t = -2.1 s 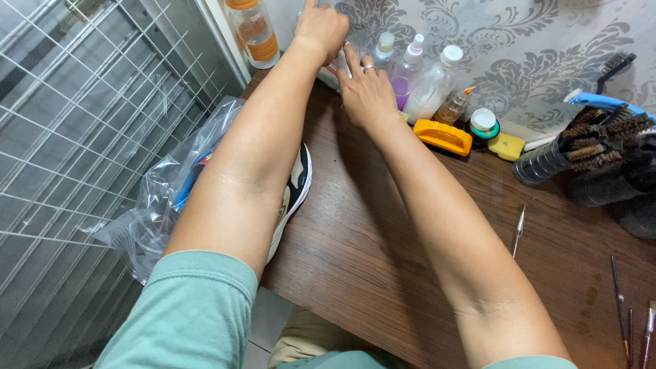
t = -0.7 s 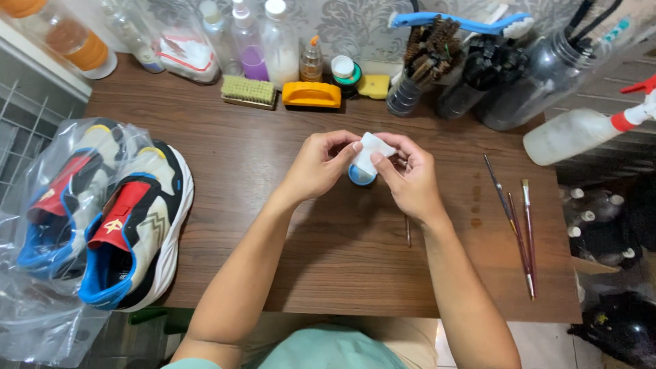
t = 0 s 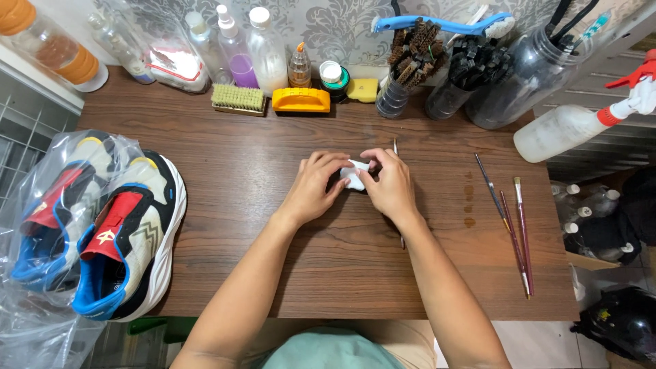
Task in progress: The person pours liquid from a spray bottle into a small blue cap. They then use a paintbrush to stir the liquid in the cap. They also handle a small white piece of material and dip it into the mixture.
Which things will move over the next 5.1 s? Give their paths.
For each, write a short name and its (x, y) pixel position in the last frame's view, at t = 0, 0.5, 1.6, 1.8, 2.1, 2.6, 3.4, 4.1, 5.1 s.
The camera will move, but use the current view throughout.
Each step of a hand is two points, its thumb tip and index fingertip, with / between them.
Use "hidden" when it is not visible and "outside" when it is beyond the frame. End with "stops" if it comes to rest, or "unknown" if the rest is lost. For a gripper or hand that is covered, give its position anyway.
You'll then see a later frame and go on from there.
left hand: (347, 181)/(352, 168) (345, 185)/(352, 151) (348, 193)/(348, 143) (348, 194)/(348, 143) (347, 195)/(349, 148) (347, 193)/(349, 148) (348, 176)/(354, 168) (346, 168)/(349, 153) (347, 172)/(345, 151)
right hand: (361, 174)/(361, 157) (354, 192)/(351, 180) (352, 180)/(349, 185) (348, 173)/(351, 177) (362, 172)/(365, 176) (358, 184)/(360, 188) (362, 171)/(357, 170) (363, 169)/(363, 164) (369, 174)/(362, 164)

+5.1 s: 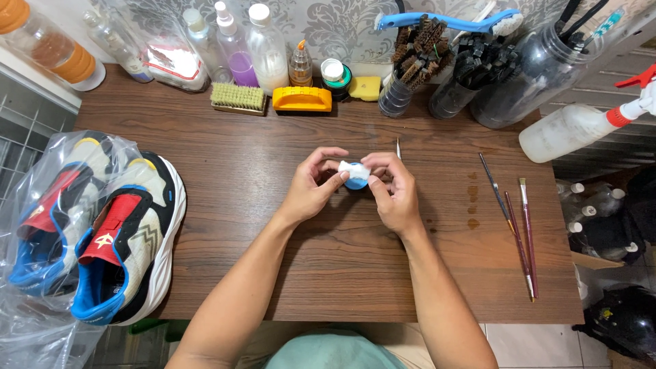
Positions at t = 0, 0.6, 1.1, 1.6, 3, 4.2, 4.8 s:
white cotton pad: (355, 170) (357, 164) (354, 170) (350, 175) (348, 179) stops
left hand: (349, 174)/(346, 153) (340, 174)/(356, 167) (354, 194)/(351, 166) (354, 198)/(348, 150) (353, 199)/(341, 140) (351, 204)/(348, 144) (354, 211)/(344, 145)
right hand: (371, 176)/(364, 166) (354, 174)/(360, 163) (362, 172)/(360, 171) (354, 175)/(351, 173) (351, 177)/(351, 175) stops

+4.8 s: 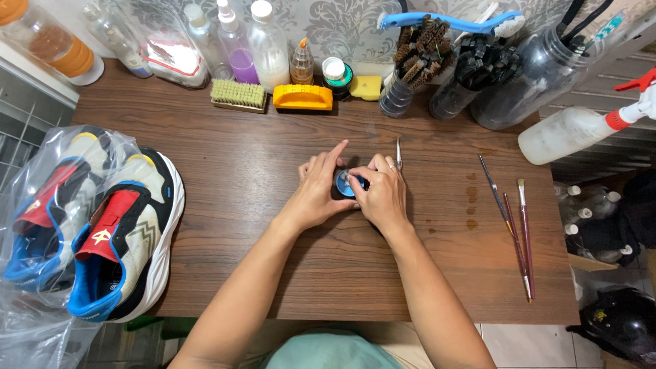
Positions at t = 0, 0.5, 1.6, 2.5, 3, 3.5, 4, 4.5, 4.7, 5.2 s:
small blue cap: (346, 182) (345, 183) (344, 183) (342, 186) (344, 181) (344, 178) (348, 176) (331, 152) stops
white cotton pad: (346, 182) (344, 182) (342, 180) (339, 189) (365, 170) (349, 187) (393, 163) (388, 161) (370, 171) (339, 191)
left hand: (354, 210)/(345, 144) (351, 202)/(345, 141) (347, 203)/(346, 142) (345, 205)/(342, 142) (347, 203)/(348, 151) (345, 196)/(351, 155) (349, 194)/(351, 154) (331, 164)/(327, 132) (331, 162)/(325, 130) (317, 151)/(324, 128)
right hand: (351, 179)/(352, 178) (348, 179)/(350, 178) (350, 181)/(352, 180) (341, 185)/(339, 183) (368, 170)/(365, 165) (353, 187)/(353, 186) (395, 167)/(394, 156) (397, 166)/(387, 163) (366, 179)/(371, 172) (342, 195)/(341, 192)

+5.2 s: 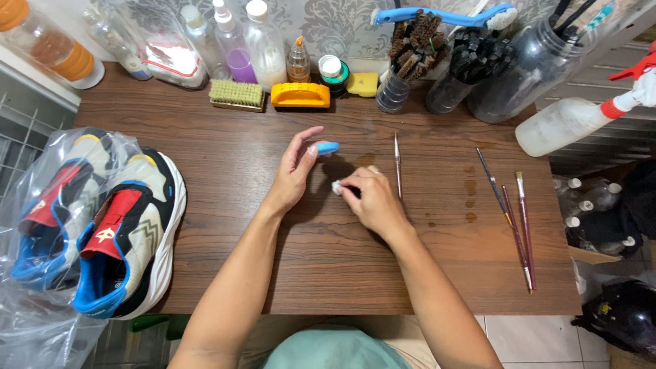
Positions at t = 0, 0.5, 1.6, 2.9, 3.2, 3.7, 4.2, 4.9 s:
small blue cap: (327, 149) (320, 146) (353, 165) (344, 155) (355, 167) (363, 179) (341, 163) (339, 154)
white cotton pad: (337, 188) (338, 177) hidden hidden hidden hidden hidden (374, 152)
left hand: (315, 147)/(321, 125) (310, 144)/(319, 126) (348, 171)/(352, 139) (355, 172)/(343, 132) (366, 192)/(350, 142) (371, 203)/(360, 160) (323, 149)/(348, 169) (320, 146)/(340, 147)
right hand: (341, 191)/(339, 188) (342, 179)/(342, 177) (364, 176)/(367, 182) (354, 182)/(361, 180) (347, 189)/(357, 188) (349, 199)/(355, 172) (344, 191)/(352, 188) (375, 159)/(377, 154)

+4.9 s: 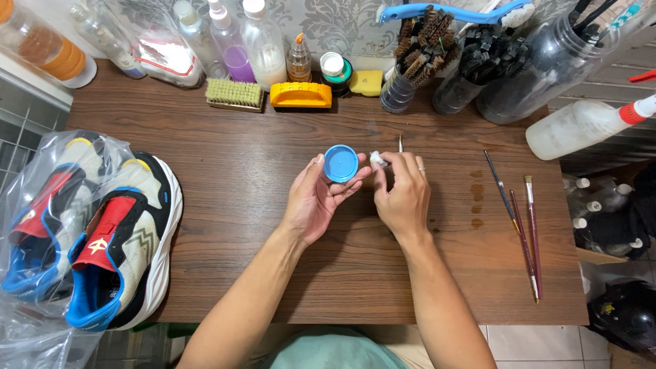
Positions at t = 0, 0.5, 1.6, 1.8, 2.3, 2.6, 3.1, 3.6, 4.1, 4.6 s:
small blue cap: (340, 163) (348, 165) (343, 167) (332, 162) (315, 163) (317, 161) (315, 161) (309, 163) (312, 167) (330, 165)
white cotton pad: (377, 159) (378, 158) (378, 156) (372, 160) (322, 204) (459, 220) (458, 172) (387, 163) (378, 178) (452, 177)
left hand: (321, 155)/(341, 155) (329, 156)/(356, 160) (329, 161)/(336, 159) (327, 157)/(329, 137) (294, 147)/(323, 147) (301, 147)/(319, 143) (298, 147)/(319, 143) (282, 142)/(325, 146) (290, 141)/(331, 148) (319, 152)/(334, 145)
right hand: (378, 166)/(380, 160) (377, 164)/(382, 160) (376, 162)/(380, 160) (373, 166)/(375, 162) (328, 208)/(328, 209) (460, 228)/(464, 225) (460, 178)/(460, 179) (392, 166)/(391, 161) (381, 188)/(381, 182) (459, 182)/(456, 176)

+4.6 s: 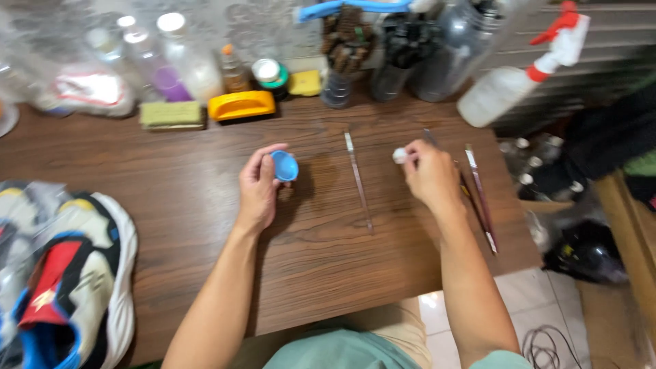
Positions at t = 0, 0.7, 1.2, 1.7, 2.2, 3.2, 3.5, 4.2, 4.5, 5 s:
small blue cap: (283, 166) (304, 162) (300, 156) (308, 164) stops
spray bottle with red trigger: (506, 90) (504, 87) (464, 143) (390, 188) stops
left hand: (269, 155)/(283, 146) (315, 178)/(293, 146) (312, 172)/(287, 140) (320, 181)/(291, 141) (317, 179)/(289, 140) stops
right hand: (408, 159)/(405, 155) (551, 33)/(552, 33) (447, 103)/(437, 93) (321, 142)/(354, 170) (319, 151)/(351, 171) stops

